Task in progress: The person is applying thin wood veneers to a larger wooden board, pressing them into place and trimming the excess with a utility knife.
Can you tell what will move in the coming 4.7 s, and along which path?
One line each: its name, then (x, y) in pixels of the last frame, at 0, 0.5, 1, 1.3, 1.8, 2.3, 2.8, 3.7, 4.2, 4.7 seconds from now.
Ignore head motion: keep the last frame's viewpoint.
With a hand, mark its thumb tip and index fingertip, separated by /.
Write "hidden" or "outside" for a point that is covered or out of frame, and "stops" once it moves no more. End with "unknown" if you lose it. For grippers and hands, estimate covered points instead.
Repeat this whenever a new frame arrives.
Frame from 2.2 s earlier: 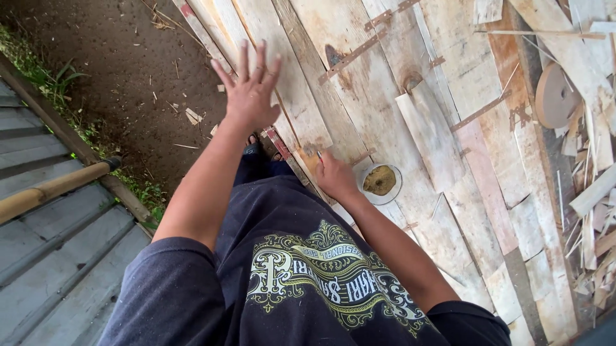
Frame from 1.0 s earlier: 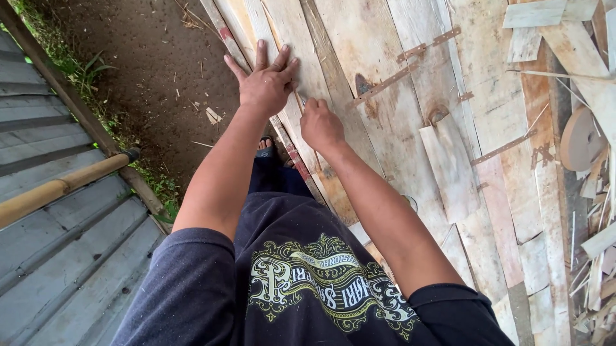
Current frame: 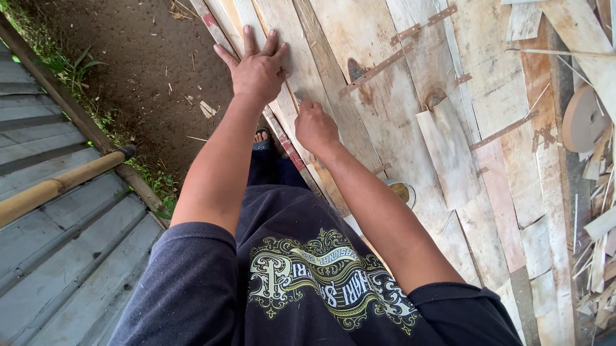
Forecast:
red utility knife: (300, 103) (306, 119) (313, 137) (314, 140) (319, 152) (324, 162) (332, 179) (355, 144) (319, 157) (353, 162)
long pale veneer strip: (291, 53) (295, 65) (298, 73) (302, 76) (304, 82) (309, 86) (311, 85) (298, 68) stops
thin veneer offcut: hidden hidden hidden hidden hidden hidden hidden (260, 85) (252, 70) (253, 77)
left hand: (285, 71)/(288, 45) (285, 71)/(288, 47) (284, 72)/(289, 47) (309, 87)/(290, 44) (312, 117)/(298, 62) (312, 117)/(298, 61) (314, 115)/(299, 61) (302, 144)/(295, 100) (277, 122)/(281, 119) (285, 126)/(284, 125)
right hand: (301, 116)/(305, 108) (307, 131)/(311, 123) (313, 150)/(318, 142) (313, 155)/(319, 146) (318, 163)/(323, 153) (324, 173)/(328, 172) (334, 188)/(337, 182) (347, 151)/(356, 144) (308, 166)/(318, 160) (305, 162)/(306, 156)

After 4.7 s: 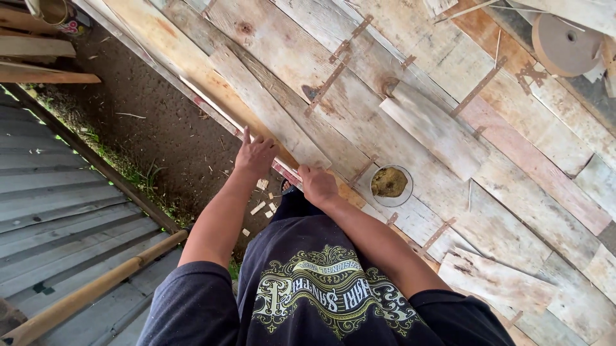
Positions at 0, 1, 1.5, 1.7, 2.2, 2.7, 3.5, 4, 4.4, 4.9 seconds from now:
red utility knife: (340, 166) (404, 153) (521, 57) (442, 95) (317, 153) (322, 164) (403, 219) (473, 304) (515, 345) outside
long pale veneer strip: (269, 111) (269, 111) (269, 111) (269, 111) (266, 114) (282, 97) (477, 183) (522, 298) outside outside
thin veneer offcut: (239, 129) (427, 20) outside (565, 1) hidden hidden hidden hidden hidden hidden
left hand: (273, 156)/(273, 155) (399, 90)/(425, 77) (380, 108)/(383, 81) (310, 113)/(300, 99) (268, 136)/(258, 132) (279, 118)/(279, 119) (403, 198)/(403, 194) (446, 271)/(443, 263) (506, 287)/(503, 283) (546, 263)/(547, 263)
right hand: (305, 182)/(305, 177) (404, 128)/(401, 138) (546, 25)/(539, 33) (439, 71)/(440, 72) (311, 162)/(317, 153) (307, 156)/(312, 153) (414, 200)/(418, 201) (492, 292)/(492, 295) (542, 341)/outside outside

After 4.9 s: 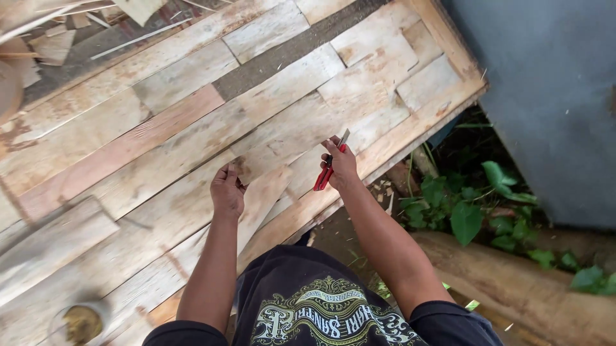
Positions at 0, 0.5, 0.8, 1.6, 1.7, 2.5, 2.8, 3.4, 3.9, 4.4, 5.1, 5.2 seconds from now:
red utility knife: (331, 162) (355, 113) (363, 91) (371, 21) (368, 12) outside outside outside outside outside outside (414, 2)
long pale veneer strip: (313, 127) (330, 82) (339, 64) outside outside (338, 10) (338, 16) (348, 16) (347, 17) (348, 16) stops
left hand: (231, 166)/(232, 164) (260, 125)/(261, 122) (271, 104)/(272, 102) (341, 51)/(339, 47) (349, 59)/(346, 54) (288, 49)/(274, 45) (290, 55)/(278, 49) (299, 51)/(291, 48) (302, 51)/(294, 47) (308, 46)/(299, 42) (370, 14)/(362, 1) (371, 14)/(362, 2)
right hand: (328, 142)/(331, 138) (347, 95)/(350, 91) (355, 74)/(356, 71) (361, 9)/(361, 6) (358, 1)/outside outside (394, 0)/outside outside outside outside (397, 4)/outside (403, 6)/outside

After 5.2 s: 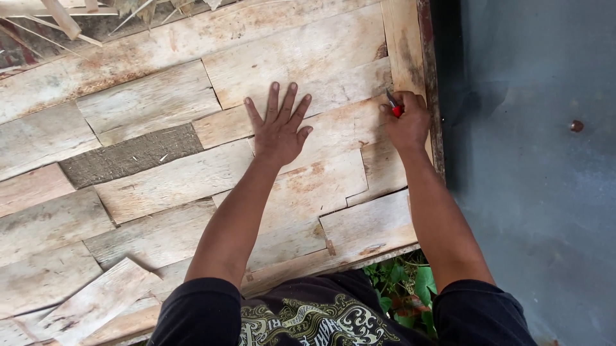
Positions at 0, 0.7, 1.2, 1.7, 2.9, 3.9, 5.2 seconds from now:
red utility knife: (397, 110) (377, 144) (377, 142) (380, 156) (393, 140) (398, 135) (398, 102)
left hand: (311, 126)/(309, 96) (321, 160)/(312, 98) (322, 166)/(324, 110) (322, 157)/(325, 120) (329, 160)/(324, 121) (329, 158)/(322, 123) (322, 146)/(311, 101)
right hand: (380, 106)/(394, 97) (358, 150)/(375, 134) (358, 147)/(372, 132) (367, 158)/(378, 146) (379, 141)/(385, 120) (385, 133)/(392, 122) (375, 103)/(392, 73)

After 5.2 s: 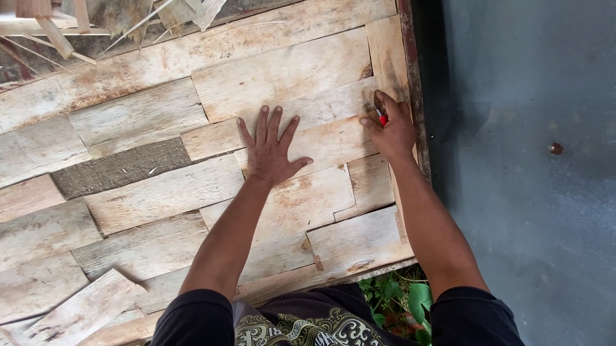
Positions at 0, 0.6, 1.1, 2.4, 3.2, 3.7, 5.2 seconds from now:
red utility knife: (383, 119) (395, 110) (391, 107) (381, 100) (381, 102) (387, 104) (375, 104)
long pale veneer strip: (281, 118) (279, 119) (278, 119) (278, 122) (278, 121) (276, 119) (214, 108)
left hand: (309, 161)/(298, 117) (297, 130)/(287, 106) (297, 129)/(287, 106) (296, 124)/(291, 106) (297, 125)/(291, 107) (288, 121)/(288, 98) (208, 129)/(209, 120)
right hand: (361, 120)/(377, 92) (375, 102)/(381, 91) (369, 103)/(378, 93) (365, 106)/(378, 98) (364, 106)/(378, 98) (368, 105)/(378, 97) (361, 93)/(360, 92)

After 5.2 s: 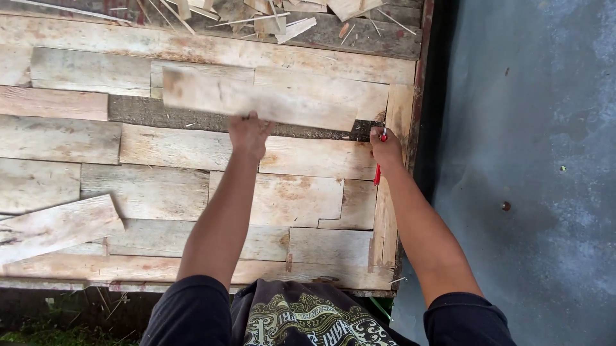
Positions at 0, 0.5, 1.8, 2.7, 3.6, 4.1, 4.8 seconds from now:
long pale veneer strip: (260, 101) (296, 125) (302, 127) stops
left hand: (251, 112)/(253, 108) (284, 139)/(282, 136) (293, 134)/(285, 111) (306, 137)/(292, 108) (306, 138)/(290, 109) (308, 136)/(290, 112) (305, 137)/(289, 106)
right hand: (375, 130)/(373, 130) (375, 139)/(382, 130) (375, 141)/(382, 127) (369, 141)/(383, 116) stops

